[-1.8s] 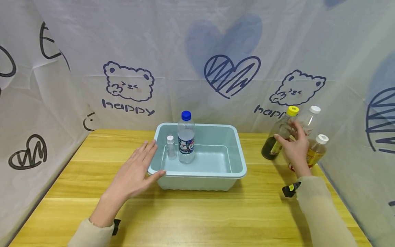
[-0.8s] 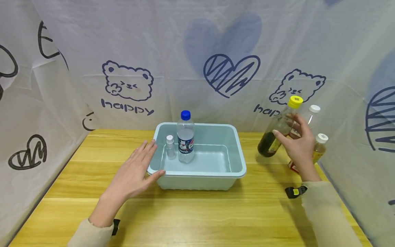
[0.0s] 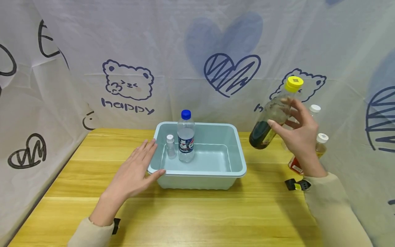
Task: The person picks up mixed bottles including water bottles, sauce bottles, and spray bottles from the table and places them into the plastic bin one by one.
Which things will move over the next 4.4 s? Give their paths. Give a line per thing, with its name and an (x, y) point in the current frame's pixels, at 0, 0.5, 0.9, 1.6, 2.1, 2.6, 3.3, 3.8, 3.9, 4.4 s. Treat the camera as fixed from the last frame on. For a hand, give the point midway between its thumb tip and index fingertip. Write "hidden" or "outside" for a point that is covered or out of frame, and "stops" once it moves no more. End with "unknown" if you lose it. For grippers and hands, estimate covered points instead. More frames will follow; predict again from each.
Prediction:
dark sauce bottle with yellow cap: (273, 115) (264, 106) (247, 107) (226, 116) (215, 127) (211, 134) (211, 137) stops
right hand: (272, 111) (262, 103) (247, 104) (226, 112) (214, 121) (210, 127) (210, 130) (210, 130) (210, 130) (215, 127)

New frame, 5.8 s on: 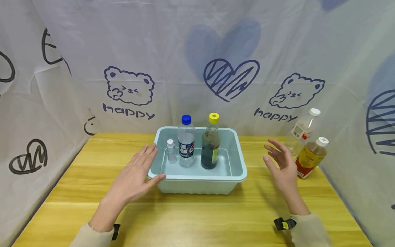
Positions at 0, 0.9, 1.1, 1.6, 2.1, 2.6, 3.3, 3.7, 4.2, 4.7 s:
tea bottle with yellow and red label: (309, 158) (309, 158) (309, 158) (309, 158) (308, 159) (308, 159) (308, 158) (307, 155) (301, 148) (288, 142)
right hand: (264, 147) (320, 146) (324, 148) (318, 148) (311, 148) (308, 149) (308, 149) (307, 147) (300, 142) (288, 136)

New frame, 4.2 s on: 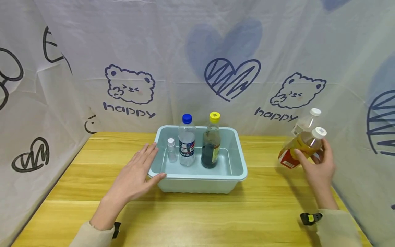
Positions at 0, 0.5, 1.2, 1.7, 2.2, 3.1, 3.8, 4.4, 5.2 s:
tea bottle with yellow and red label: (301, 148) (289, 142) (272, 134) (255, 133) (236, 138) (204, 146) (184, 153) (176, 156) (172, 161)
right hand: (301, 142) (288, 136) (274, 129) (257, 128) (237, 133) (206, 139) (185, 146) (177, 150) (173, 156)

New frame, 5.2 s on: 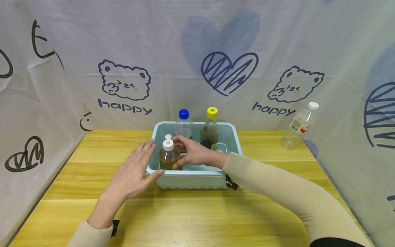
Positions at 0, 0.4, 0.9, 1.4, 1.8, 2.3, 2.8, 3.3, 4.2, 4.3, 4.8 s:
right hand: (171, 153) (170, 152) (172, 148) (185, 138) (205, 130) (231, 132) (262, 132) (289, 128) (305, 119) stops

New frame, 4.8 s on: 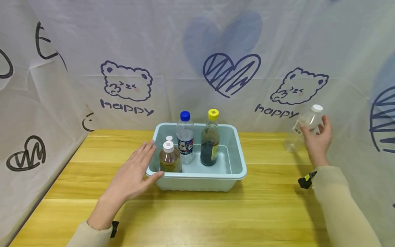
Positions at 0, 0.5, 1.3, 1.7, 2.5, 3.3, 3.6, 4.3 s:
clear water bottle with white cap and red-white label: (302, 128) (303, 127) (304, 130) (305, 131) (303, 132) (294, 128) (287, 125) (259, 125)
right hand: (307, 119) (304, 119) (305, 120) (308, 122) (305, 123) (297, 120) (291, 116) (264, 115)

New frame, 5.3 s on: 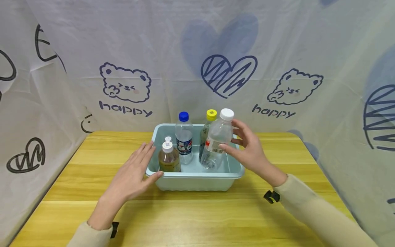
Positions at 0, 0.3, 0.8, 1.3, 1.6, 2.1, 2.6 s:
clear water bottle with white cap and red-white label: (217, 140) (210, 144) (201, 149) (199, 153) (198, 156) (199, 155) hidden
right hand: (222, 133) (212, 137) (204, 141) (201, 147) stops

